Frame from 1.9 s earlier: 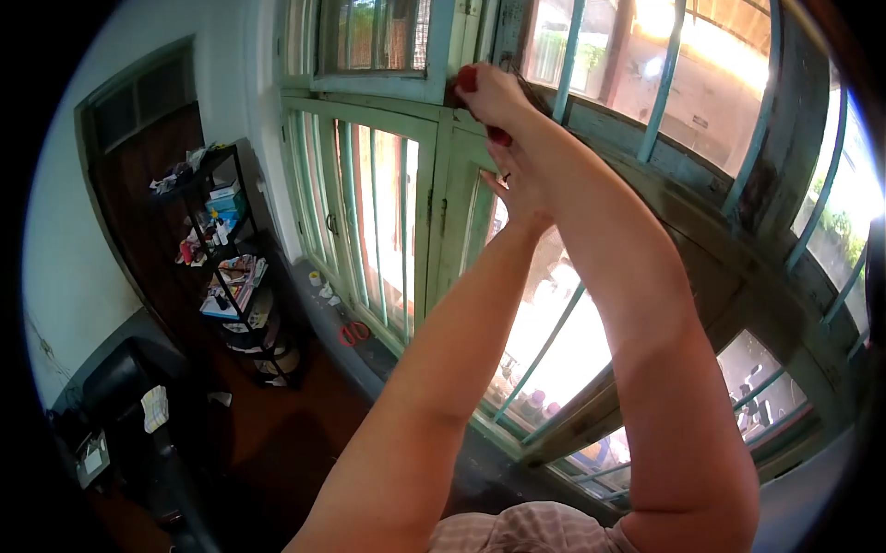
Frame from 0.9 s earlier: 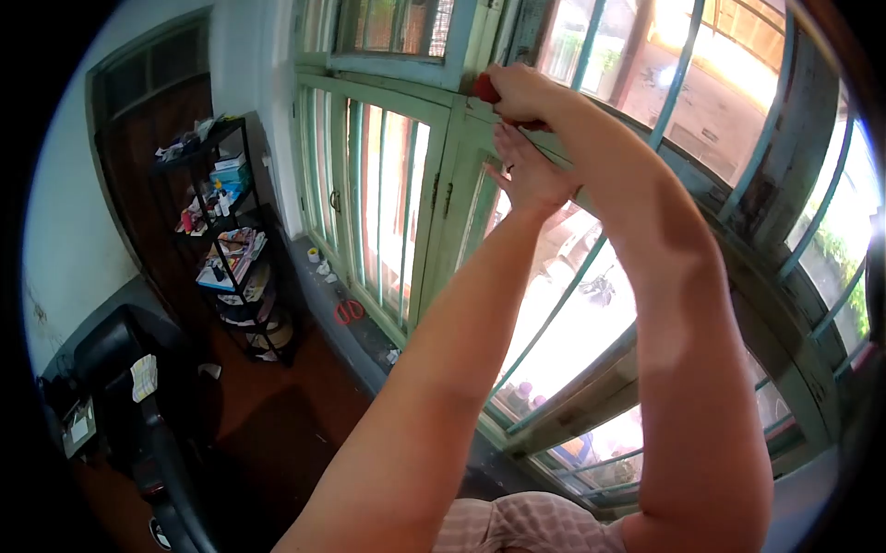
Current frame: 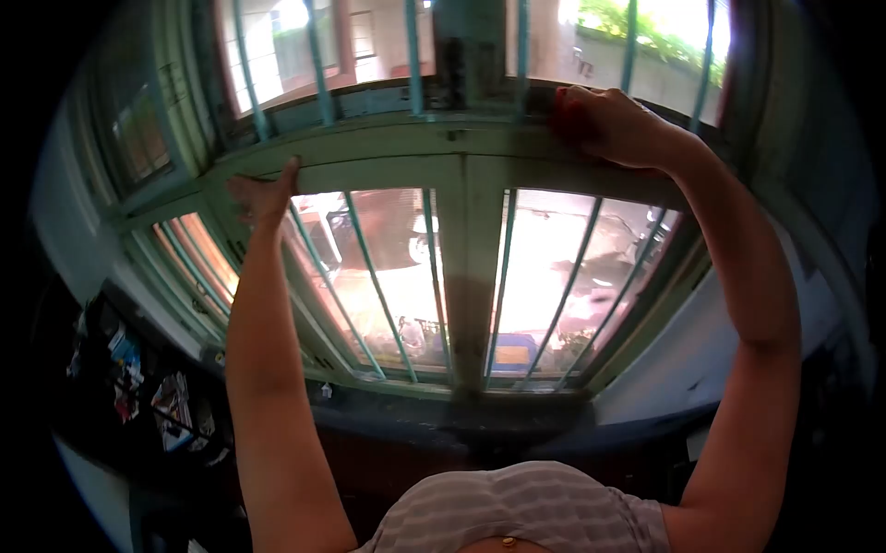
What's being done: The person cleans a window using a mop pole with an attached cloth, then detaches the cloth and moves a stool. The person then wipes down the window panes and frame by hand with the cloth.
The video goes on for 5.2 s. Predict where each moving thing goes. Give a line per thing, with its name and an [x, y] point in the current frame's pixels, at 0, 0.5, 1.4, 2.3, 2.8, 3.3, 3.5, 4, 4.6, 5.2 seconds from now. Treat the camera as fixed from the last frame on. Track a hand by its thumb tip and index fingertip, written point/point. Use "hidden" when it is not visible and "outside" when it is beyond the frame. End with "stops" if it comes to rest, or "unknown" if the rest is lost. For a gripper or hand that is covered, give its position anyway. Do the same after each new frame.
red cloth: [572, 120] [724, 165] [666, 334] [563, 460] [546, 413] stops
left hand: [291, 164]/[231, 171] [292, 162]/[250, 161] [288, 159]/[250, 167] [436, 479]/[435, 472] [406, 489]/[405, 483] [448, 442]/[439, 411] [433, 422]/[416, 387] [420, 471]/[411, 447] outside/[368, 540] outside
right hand: [584, 136]/[571, 111] [735, 185]/[733, 166] [678, 351]/[678, 331] [559, 448]/[559, 449] [592, 415]/[573, 423] [586, 387]/[561, 391] [561, 385]/[556, 377] [663, 367]/[657, 341] [658, 373]/[654, 343] [651, 376]/[652, 348]

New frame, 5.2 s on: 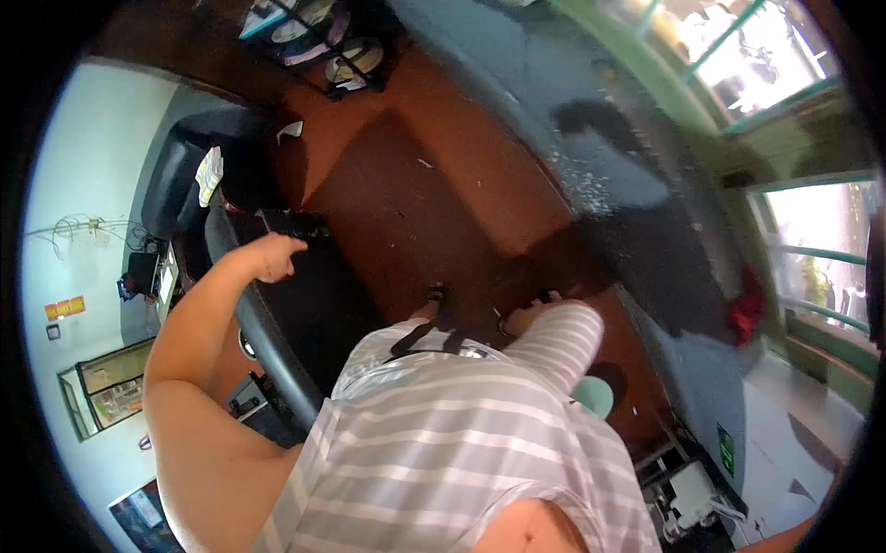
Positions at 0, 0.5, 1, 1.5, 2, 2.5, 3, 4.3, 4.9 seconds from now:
red-handled scissors: outside outside outside outside outside outside [478, 83] [465, 426] [428, 458]
white tape roll with yellow core: outside outside outside outside outside outside [462, 12] [641, 261] [661, 261]
left hand: [283, 278]/[301, 254] [316, 362]/[319, 350] [275, 209]/[287, 197] [369, 94]/[368, 93] outside outside [462, 20]/[477, 15] [657, 280]/[657, 279] [691, 279]/[681, 280]

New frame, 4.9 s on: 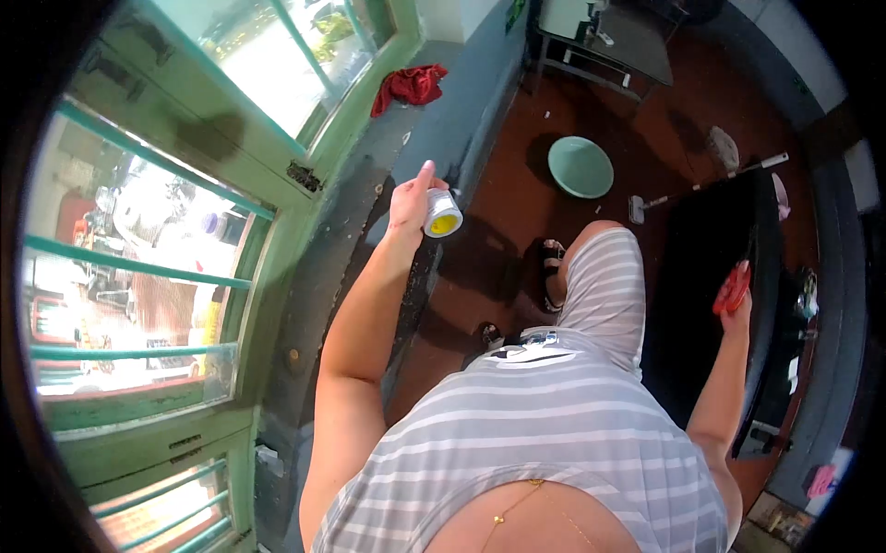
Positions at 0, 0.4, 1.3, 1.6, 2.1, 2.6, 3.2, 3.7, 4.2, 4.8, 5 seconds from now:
red-handled scissors: [732, 288] [577, 213] [608, 138] [610, 130] [652, 74] outside hidden hidden [584, 30] [390, 157] [371, 174]
white tape roll with yellow core: [442, 214] [494, 214] [581, 121] [582, 105] [634, 58] outside hidden hidden [560, 19] [365, 147] [334, 225]
left hand: [437, 173]/[444, 181] [472, 164]/[473, 153] unknown
right hand: [746, 266]/[733, 264] [564, 193]/[552, 179] [594, 124]/[591, 105] [601, 110]/[593, 100] [645, 59]/[644, 60] outside unknown

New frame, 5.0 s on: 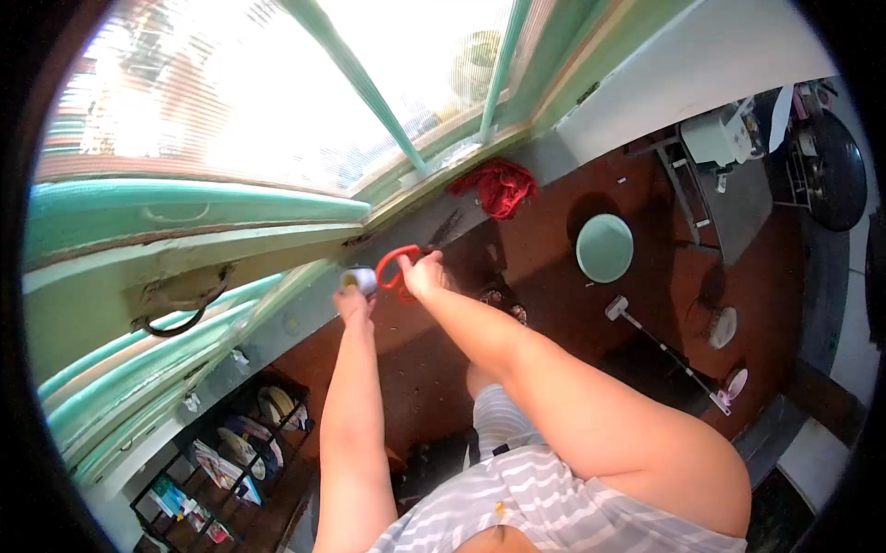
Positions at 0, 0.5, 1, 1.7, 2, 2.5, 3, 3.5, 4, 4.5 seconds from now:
red cloth: [498, 187] [498, 187] [701, 281] hidden hidden hidden hidden hidden hidden hidden
white tape roll with yellow core: [359, 282] [342, 275] stops
left hand: [352, 281]/[347, 282] [339, 288]/[320, 297] [643, 296]/[620, 259] unknown
right hand: [398, 255]/[434, 260] [492, 197]/[522, 207] [740, 240]/[708, 215] unknown

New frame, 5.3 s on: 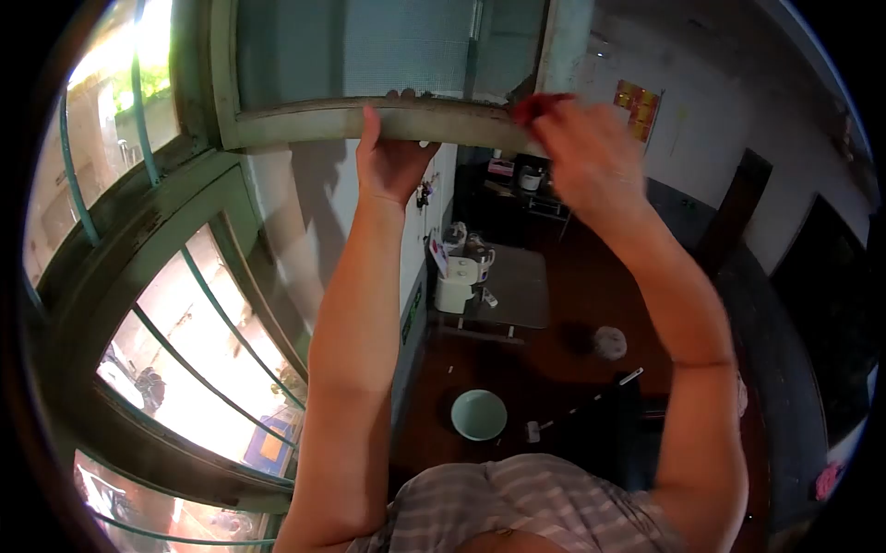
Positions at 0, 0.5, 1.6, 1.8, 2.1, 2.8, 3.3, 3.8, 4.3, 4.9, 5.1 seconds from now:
red cloth: [540, 111] [474, 139] [87, 382] [80, 384] [79, 311] [151, 313] [66, 334] [78, 313] [58, 334] [67, 338] [134, 405]
green-framed window sash: [395, 50] [298, 82] hidden [57, 159] [61, 156] [69, 194] [60, 159] [71, 146] [65, 153] [67, 162] [66, 175]
left hand: [363, 107]/[398, 91] [222, 198]/[267, 181] unknown
right hand: [557, 142]/[549, 125] [485, 124]/[481, 99] [56, 381]/[63, 327] unknown

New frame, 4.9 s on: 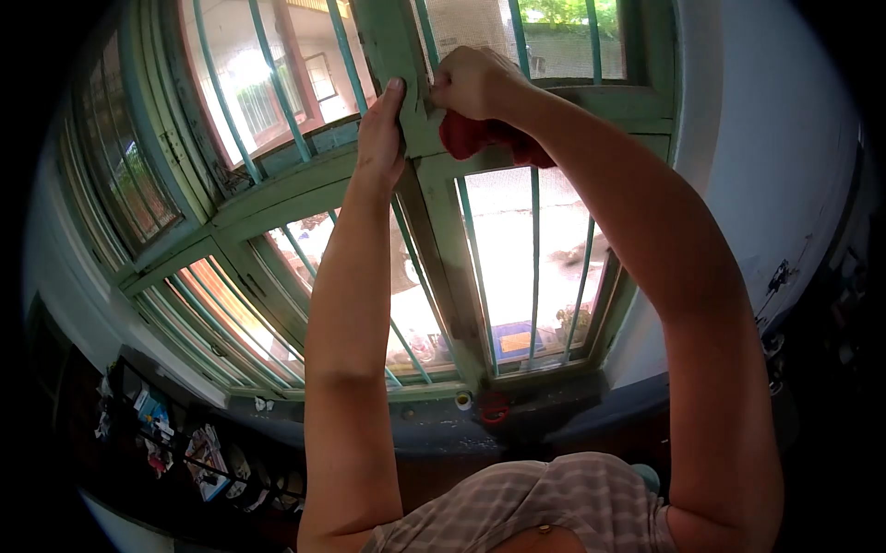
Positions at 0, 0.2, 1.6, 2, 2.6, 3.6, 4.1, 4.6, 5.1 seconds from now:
red cloth: [478, 137] [510, 213] [551, 22] [464, 46] [618, 88] [444, 127] [438, 161] [447, 92] [370, 59]
left hand: [392, 81]/[416, 84] [393, 81]/[418, 88] [418, 89]/[438, 77] [409, 86]/[435, 81] [412, 86]/[437, 83] [392, 81]/[438, 85] [368, 78]/[436, 80] [375, 79]/[418, 77] [375, 79]/[417, 75]
right hand: [434, 95]/[447, 86] [473, 177]/[477, 173] [555, 36]/[541, 17] [474, 65]/[467, 41] [631, 89]/[609, 75] [462, 136]/[449, 119] [455, 197]/[437, 177] [432, 66]/[417, 55] [394, 70]/[387, 38]

